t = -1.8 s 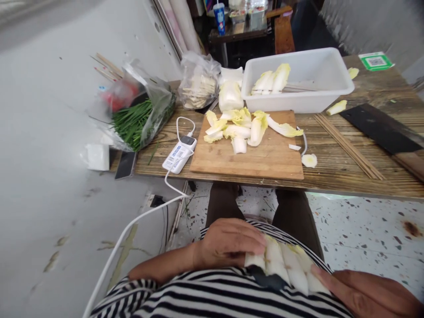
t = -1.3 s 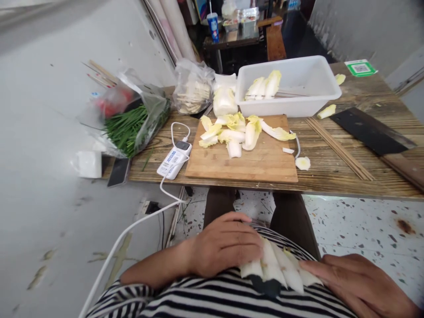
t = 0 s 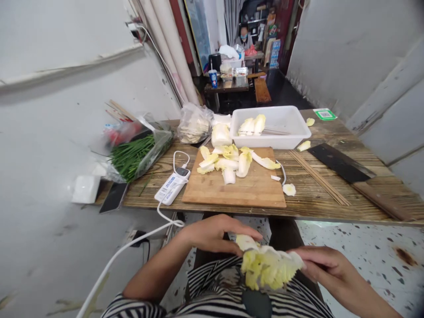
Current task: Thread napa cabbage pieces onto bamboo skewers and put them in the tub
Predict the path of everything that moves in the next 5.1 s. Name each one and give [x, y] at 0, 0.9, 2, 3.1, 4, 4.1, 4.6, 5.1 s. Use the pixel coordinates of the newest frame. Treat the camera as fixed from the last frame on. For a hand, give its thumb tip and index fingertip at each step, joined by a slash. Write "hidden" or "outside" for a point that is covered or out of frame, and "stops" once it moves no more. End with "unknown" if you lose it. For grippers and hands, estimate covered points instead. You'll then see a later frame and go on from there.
skewer full of cabbage pieces: [268, 265] [274, 183] [263, 182] [264, 186] [265, 189] [265, 188] [261, 192] [279, 181]
left hand: [246, 255]/[265, 237] [246, 183]/[253, 175] [255, 185]/[260, 184] [257, 183]/[260, 184] [258, 179]/[260, 179] [257, 178]/[260, 178] [252, 175]/[253, 174] [236, 188]/[239, 188]
right hand: [297, 265]/[281, 257] [297, 218]/[288, 202] [261, 212]/[253, 210] [262, 213]/[252, 212] [262, 215]/[252, 220] [263, 214]/[252, 218] [265, 221]/[254, 221] [301, 218]/[288, 209]

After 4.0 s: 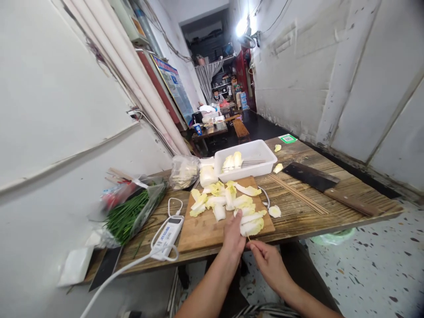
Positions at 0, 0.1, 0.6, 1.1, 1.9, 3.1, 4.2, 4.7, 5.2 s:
skewer full of cabbage pieces: [249, 216] [249, 215] [247, 219] [253, 206] [228, 160] [218, 172] [223, 186] [227, 139] [229, 160]
left hand: [242, 208]/[244, 208] [240, 207]/[244, 206] [236, 205]/[237, 204] [223, 222]/[227, 221] [217, 223]/[222, 227] [203, 190]/[187, 179] [224, 189]/[221, 181] [219, 216]/[217, 206] [220, 224]/[221, 214]
right hand: [250, 243]/[244, 251] [251, 242]/[244, 249] [255, 248]/[248, 253] [277, 235]/[268, 230] [240, 163]/[240, 161] [237, 162]/[239, 169] [244, 175]/[243, 180] [244, 144]/[247, 144] [244, 161]/[244, 160]

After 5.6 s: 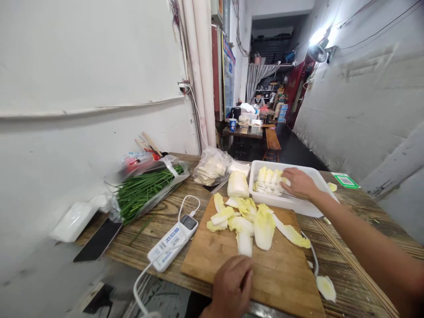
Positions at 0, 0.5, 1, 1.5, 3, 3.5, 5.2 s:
skewer full of cabbage pieces: [270, 180] [261, 184] [272, 182] stops
single bamboo skewer: hidden hidden hidden [351, 262] [301, 317] [308, 316] outside
curved yellow-tipped cabbage leaf: [264, 228] [264, 228] [264, 228] [264, 228] [279, 293] outside outside
left hand: [248, 272]/[256, 263] [251, 275]/[259, 270] [252, 276]/[258, 272] [252, 275]/[257, 272] [291, 304]/[284, 301] [291, 312]/[286, 302] outside
right hand: [279, 185]/[277, 178] [262, 187]/[260, 179] [373, 275]/[368, 270] [366, 284]/[377, 295] outside/[281, 292] outside/[306, 317] outside

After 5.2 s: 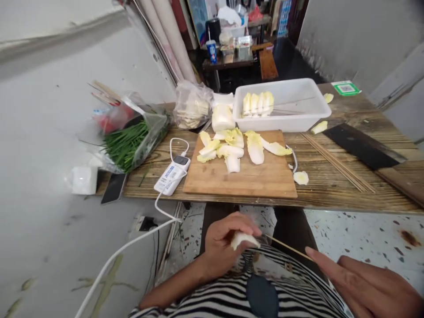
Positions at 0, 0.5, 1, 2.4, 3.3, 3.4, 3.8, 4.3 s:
single bamboo skewer: [289, 247] [288, 263] [286, 278] [284, 293] [278, 290] [277, 291] [271, 245] [263, 239]
curved yellow-tipped cabbage leaf: [245, 240] [255, 259] [255, 269] [253, 290] [257, 292] [259, 292] [254, 245] [278, 254]
left hand: [253, 239]/[255, 233] [254, 255]/[264, 251] [246, 270]/[261, 259] [252, 289]/[269, 285] [259, 294]/[272, 289] [259, 294]/[274, 290] [260, 239]/[260, 239] [291, 263]/[289, 248]

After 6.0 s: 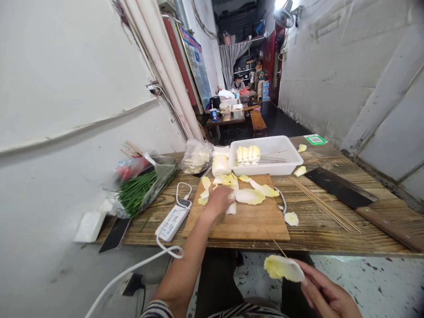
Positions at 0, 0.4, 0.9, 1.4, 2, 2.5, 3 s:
single bamboo skewer: hidden [280, 253] [276, 247] [281, 243] hidden hidden [265, 250]
curved yellow-tipped cabbage leaf: hidden [279, 267] [276, 260] [285, 250] hidden hidden [272, 261]
white cabbage stem piece: [231, 194] [232, 190] [213, 183] [234, 225] [237, 219] [249, 189] [249, 189]
left hand: [233, 198]/[234, 192] [234, 194]/[232, 192] [208, 172]/[214, 172] [239, 223]/[240, 221] [235, 219]/[243, 214] [219, 199]/[220, 189] [212, 202]/[211, 193]

